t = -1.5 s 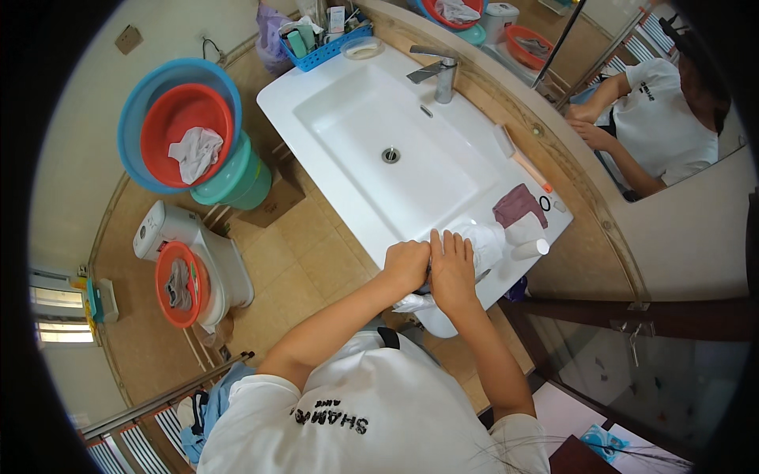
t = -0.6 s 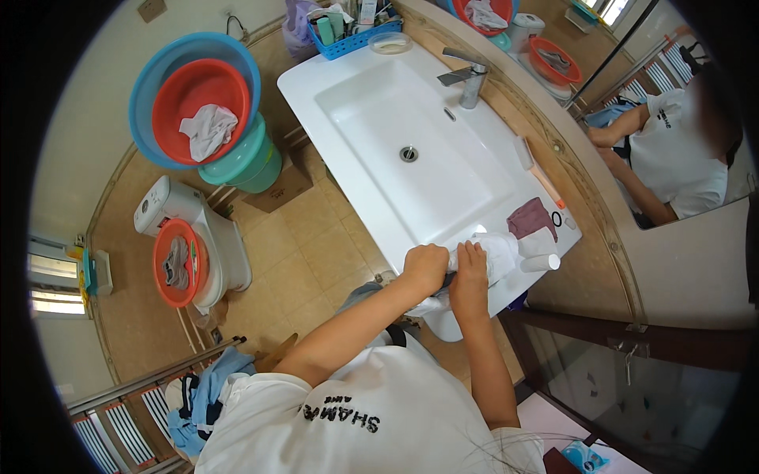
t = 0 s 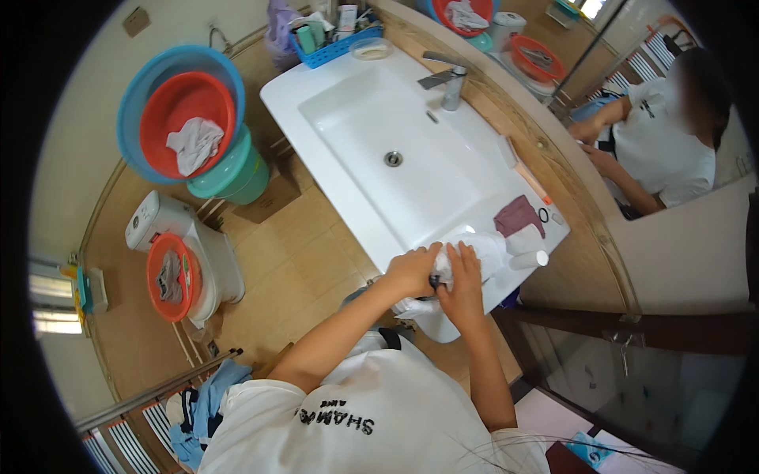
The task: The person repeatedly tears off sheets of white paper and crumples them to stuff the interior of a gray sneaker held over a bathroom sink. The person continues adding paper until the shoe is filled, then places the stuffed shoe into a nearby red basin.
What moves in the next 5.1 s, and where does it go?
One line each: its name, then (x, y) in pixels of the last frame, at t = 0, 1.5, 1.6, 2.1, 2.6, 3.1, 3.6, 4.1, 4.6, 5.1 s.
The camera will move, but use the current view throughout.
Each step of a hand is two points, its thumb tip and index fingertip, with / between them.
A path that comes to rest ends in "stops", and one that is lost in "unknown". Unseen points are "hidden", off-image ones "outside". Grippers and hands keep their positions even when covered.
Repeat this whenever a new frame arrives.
paper-wrapped sneaker: (448, 269) (474, 270) (474, 270) (474, 270) (474, 270) (474, 270) (474, 270) (474, 270) (457, 274) (462, 274)
white paper roll: (529, 260) (512, 310) (514, 310) (556, 299) (520, 251) (530, 255) stops
white paper sheet: hidden (466, 283) (467, 290) (452, 324) (393, 258) (419, 274) (441, 269) (445, 278) (450, 274) (451, 275)
left hand: (430, 287)/(434, 250) (468, 240)/(466, 250) (470, 276)/(462, 277) (446, 301)/(450, 296) (391, 249)/(389, 233) (417, 271)/(412, 250) (420, 255)/(417, 233) (429, 280)/(456, 260) (424, 279)/(458, 261) (426, 289)/(467, 263)
right hand: (442, 286)/(449, 248) (514, 289)/(506, 272) (515, 288)/(507, 273) (561, 283)/(561, 285) (503, 248)/(518, 242) (496, 285)/(502, 276) (461, 279)/(463, 284) (456, 287)/(462, 291) (458, 280)/(458, 282) (469, 260)/(465, 272)

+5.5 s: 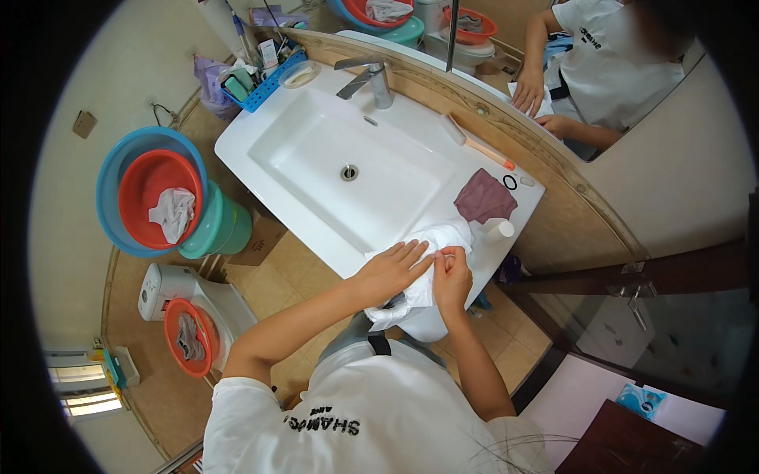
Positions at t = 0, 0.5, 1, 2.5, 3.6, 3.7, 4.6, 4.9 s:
left hand: (402, 277)/(429, 254) (403, 272)/(423, 244) (396, 277)/(411, 245) (419, 263)/(441, 252) (428, 249)/(450, 247) (429, 249)/(451, 247) (409, 270)/(428, 253) (417, 273)/(432, 252)
right hand: (437, 255)/(443, 255) (399, 285)/(428, 243) (416, 284)/(425, 247) (438, 280)/(449, 263) (456, 271)/(458, 260) (456, 270)/(459, 259) (453, 293)/(469, 276) (457, 294)/(467, 275)

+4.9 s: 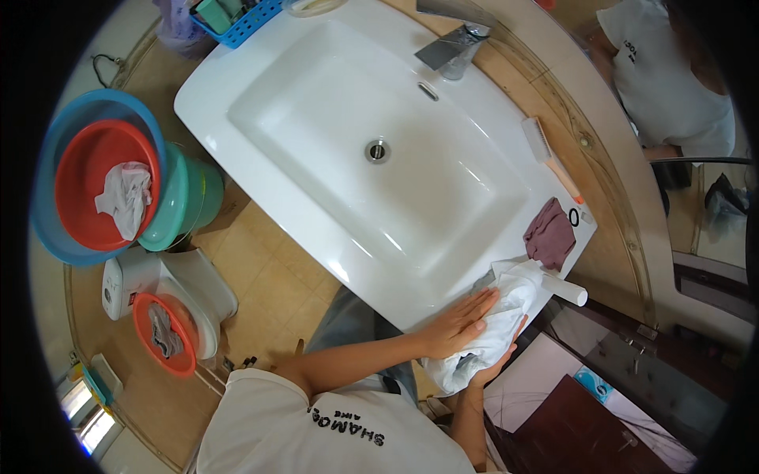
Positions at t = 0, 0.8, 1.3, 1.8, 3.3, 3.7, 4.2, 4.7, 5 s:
paper-wrapped sneaker: (489, 326) (491, 317) (212, 159) (206, 91) (194, 103) stops
white paper roll: (565, 289) (565, 289) (565, 289) (565, 289) (565, 289) (565, 289) (565, 289) (566, 286) (596, 313)
gray sneaker: (163, 331) (163, 331) (163, 331) (163, 331) (149, 343) (158, 313) (455, 315) (492, 332) (463, 355)
left hand: (484, 323)/(495, 293) (460, 347)/(450, 309) (236, 214)/(228, 186) (229, 105)/(224, 108) (157, 357)/(159, 357) (156, 342)/(156, 333) (406, 338)/(415, 345) (456, 362)/(464, 356) (540, 298)/(539, 284)
right hand: (519, 347)/(521, 315) (503, 324)/(502, 305) (274, 156)/(287, 136) (274, 84)/(274, 89) (239, 322)/(240, 313) (294, 327)/(297, 317) (472, 322)/(477, 306) (548, 273)/(564, 274) (576, 288)/(580, 274)

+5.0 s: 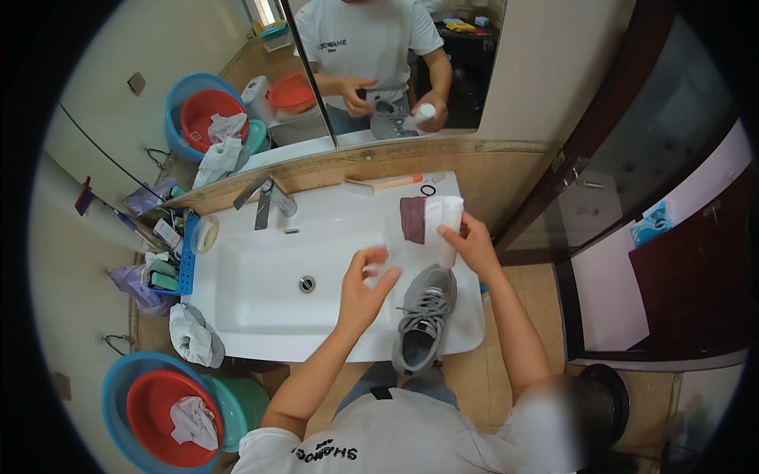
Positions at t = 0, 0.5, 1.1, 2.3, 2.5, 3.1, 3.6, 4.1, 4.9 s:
white paper roll: (449, 225) (451, 275) (466, 293) (502, 290) (532, 303) (555, 332) (507, 367) (484, 377) (453, 389)
left hand: (391, 265)/(390, 259) (399, 248)/(398, 252) (301, 277)/(314, 281) (289, 295)/(302, 296) (325, 271)/(337, 278) (424, 211)/(426, 221) (425, 246)/(423, 251) (435, 262)/(429, 256) (439, 263)/(428, 275)
right hand: (440, 229)/(441, 218) (427, 275)/(419, 255) (445, 282)/(436, 263) (484, 274)/(482, 257) (518, 288)/(514, 271) (554, 314)/(549, 304) (508, 357)/(507, 346) (486, 370)/(486, 361) (450, 382)/(450, 372)

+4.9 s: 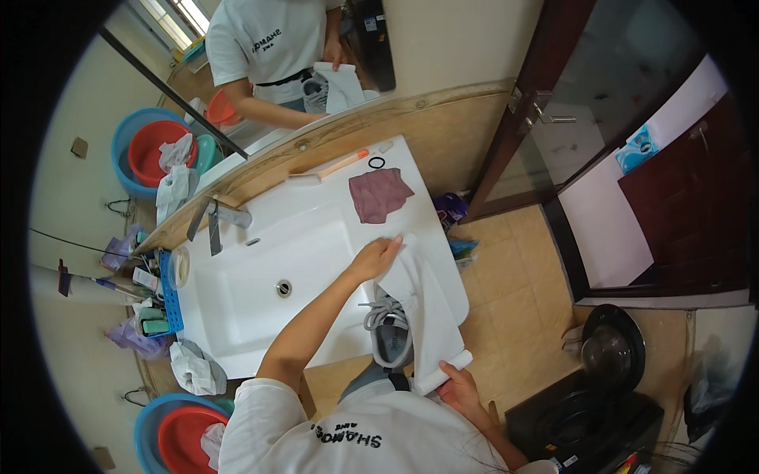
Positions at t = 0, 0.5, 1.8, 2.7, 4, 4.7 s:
white paper roll: (444, 372) (421, 367) (441, 373) (434, 399) (343, 372) (341, 318)
left hand: (401, 240)/(395, 254) (394, 234)/(391, 243) (398, 372)/(403, 357) (385, 357)/(387, 345) (360, 372)/(362, 362) (351, 327)/(347, 315)
right hand: (441, 363)/(441, 351) (418, 356)/(414, 349) (437, 370)/(457, 356) (424, 401)/(433, 390) (362, 384)/(350, 367) (427, 353)/(424, 347)

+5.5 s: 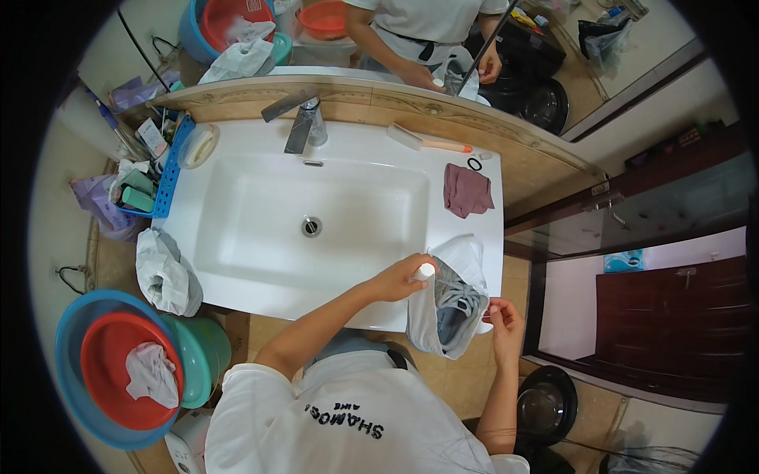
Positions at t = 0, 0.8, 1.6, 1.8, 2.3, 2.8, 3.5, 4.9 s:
white paper roll: (423, 273) (430, 262) (429, 249) (444, 244) (452, 239) (466, 234) (476, 229) (507, 225)
left hand: (426, 286)/(435, 274) (432, 274)/(435, 260) (420, 275)/(418, 266) (427, 285)/(431, 274) (443, 291)/(449, 274) (459, 276)/(463, 267) (473, 269)/(467, 264) (478, 279)/(473, 256)
right hand: (493, 306)/(490, 302) (491, 290)/(489, 281) (435, 264)/(417, 254) (445, 259)/(432, 250) (463, 244)/(460, 235) (479, 234)/(477, 227) (488, 231)/(483, 244) (513, 233)/(517, 229)

